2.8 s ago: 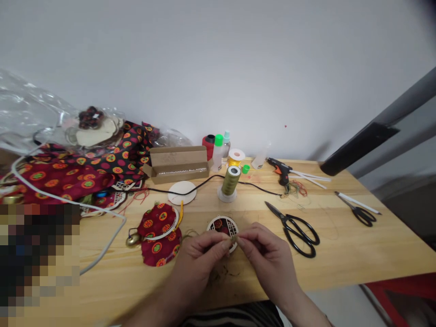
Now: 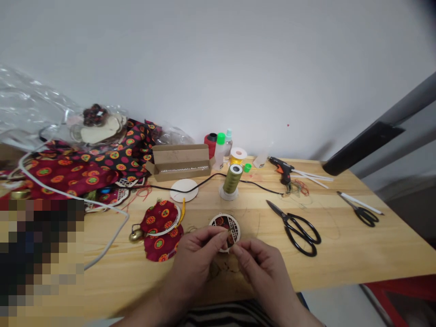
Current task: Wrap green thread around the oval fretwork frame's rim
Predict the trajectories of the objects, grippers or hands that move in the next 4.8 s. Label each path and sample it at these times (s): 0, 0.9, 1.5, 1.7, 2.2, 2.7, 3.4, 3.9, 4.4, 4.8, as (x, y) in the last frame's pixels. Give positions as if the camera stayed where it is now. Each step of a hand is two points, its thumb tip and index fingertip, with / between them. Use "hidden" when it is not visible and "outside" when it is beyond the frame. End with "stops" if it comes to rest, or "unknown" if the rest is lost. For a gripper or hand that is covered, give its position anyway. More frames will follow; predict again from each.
olive green thread cord: (230, 240) (227, 238) (231, 243) (237, 245) (233, 238) (230, 241) (228, 239) (226, 238) (236, 245) (227, 235)
left hand: (229, 234)/(231, 237) (227, 232)/(229, 235) (233, 240)/(235, 251) (240, 251)/(240, 269) (231, 236)/(232, 253) (229, 234)/(231, 248) (228, 233)/(230, 237) (228, 231)/(227, 241) (237, 249)/(234, 264) (226, 226)/(224, 242)
right hand: (234, 247)/(230, 254) (234, 257)/(229, 268) (237, 253)/(231, 259) (241, 237)/(236, 245) (236, 241)/(230, 250) (236, 253)/(233, 263) (234, 263)/(231, 279) (233, 263)/(226, 271) (239, 233)/(239, 240) (237, 249)/(232, 257)

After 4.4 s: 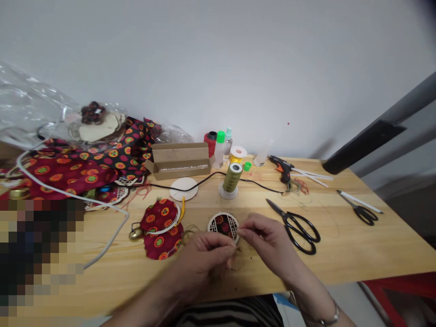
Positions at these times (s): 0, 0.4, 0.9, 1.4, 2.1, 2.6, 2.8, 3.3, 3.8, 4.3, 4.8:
olive green thread cord: (236, 243) (227, 234) (227, 233) (225, 235) (228, 236) (232, 240) (233, 239) (231, 240) (232, 241) (220, 230) (222, 232)
left hand: (236, 248)/(233, 263) (226, 225)/(223, 241) (227, 226)/(232, 230) (227, 227)/(228, 236) (228, 229)/(226, 237) (231, 237)/(231, 247) (233, 239)/(233, 249) (231, 241)/(231, 251) (231, 239)/(229, 250) (224, 227)/(220, 232) (224, 228)/(221, 236)
right hand: (239, 232)/(238, 239) (237, 248)/(232, 256) (234, 252)/(231, 263) (232, 253)/(229, 265) (236, 254)/(230, 260) (244, 246)/(243, 255) (241, 232)/(237, 240) (235, 234)/(232, 240) (243, 235)/(239, 243) (315, 247)/(319, 260) (369, 244)/(360, 256)

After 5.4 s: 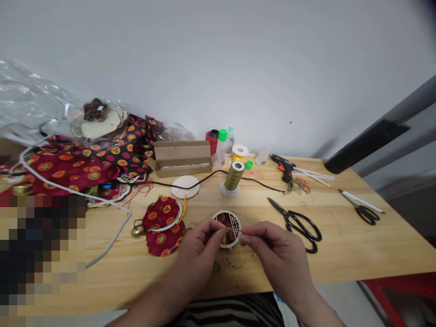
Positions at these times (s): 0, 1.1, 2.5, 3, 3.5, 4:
left hand: (226, 229)/(228, 236) (225, 236)/(230, 241) (224, 244)/(233, 248) (225, 246)/(232, 249) (224, 244)/(232, 242) (224, 226)/(229, 230)
right hand: (242, 235)/(240, 234) (236, 239)/(237, 248) (232, 239)/(230, 243) (231, 239)/(232, 246) (237, 238)/(231, 244) (239, 265)/(229, 282)

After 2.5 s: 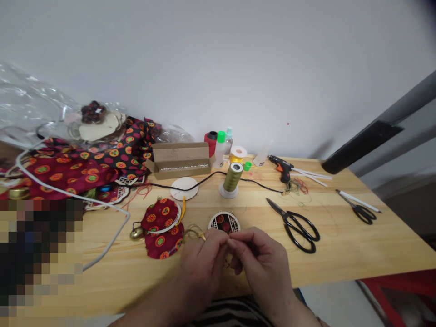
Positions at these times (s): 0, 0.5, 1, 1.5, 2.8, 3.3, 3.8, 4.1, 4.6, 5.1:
olive green thread cord: (228, 240) (228, 241) (227, 240) (225, 231) (222, 202) (220, 204) (220, 205) (217, 199) (228, 205) (234, 211)
left hand: (223, 246)/(232, 249) (223, 248)/(231, 250) (223, 245)/(231, 243) (222, 227)/(228, 231) (220, 198)/(220, 205) (220, 200)/(219, 208) (220, 202)/(221, 208) (217, 197)/(219, 201) (230, 204)/(231, 212) (237, 210)/(242, 219)
right hand: (231, 240)/(229, 244) (230, 241)/(231, 247) (235, 239)/(230, 245) (238, 266)/(227, 283) (229, 254)/(222, 249) unknown

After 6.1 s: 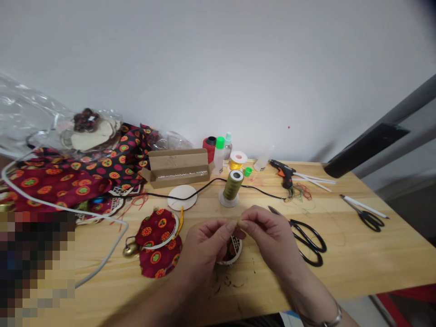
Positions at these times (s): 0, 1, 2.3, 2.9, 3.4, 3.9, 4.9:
left hand: (236, 221)/(242, 234) (232, 217)/(232, 233) (238, 225)/(236, 233) (232, 222)/(231, 226) (235, 224)/(235, 232) (240, 232)/(241, 240) (231, 226)/(229, 240)
right hand: (240, 222)/(241, 231) (244, 220)/(245, 227) (268, 258)/(262, 266) (278, 226)/(274, 228) (240, 219)/(243, 227) (243, 216)/(244, 227) (250, 209)/(255, 222)

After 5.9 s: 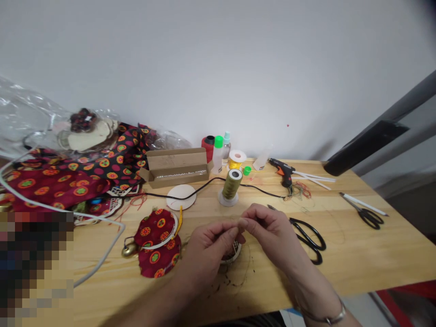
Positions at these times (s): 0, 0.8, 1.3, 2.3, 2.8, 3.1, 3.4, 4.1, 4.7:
olive green thread cord: (238, 226) (231, 219) (228, 217) (224, 215) (224, 213) (224, 214) (227, 216) stops
large black scissors: (300, 233) (300, 233) (300, 233) (270, 229) (265, 228) (262, 230) stops
left hand: (239, 228)/(245, 238) (231, 221)/(234, 225) (230, 218)/(231, 222) (227, 215)/(228, 221) (226, 215)/(227, 222) (226, 215)/(228, 222) (229, 218)/(230, 225) (231, 220)/(232, 222) (231, 219)/(233, 221)
right hand: (240, 220)/(243, 229) (231, 233)/(232, 236) (263, 220)/(261, 225) (275, 239)/(272, 226) (260, 239)/(264, 221) (260, 240)/(261, 222) (259, 241)/(258, 224) stops

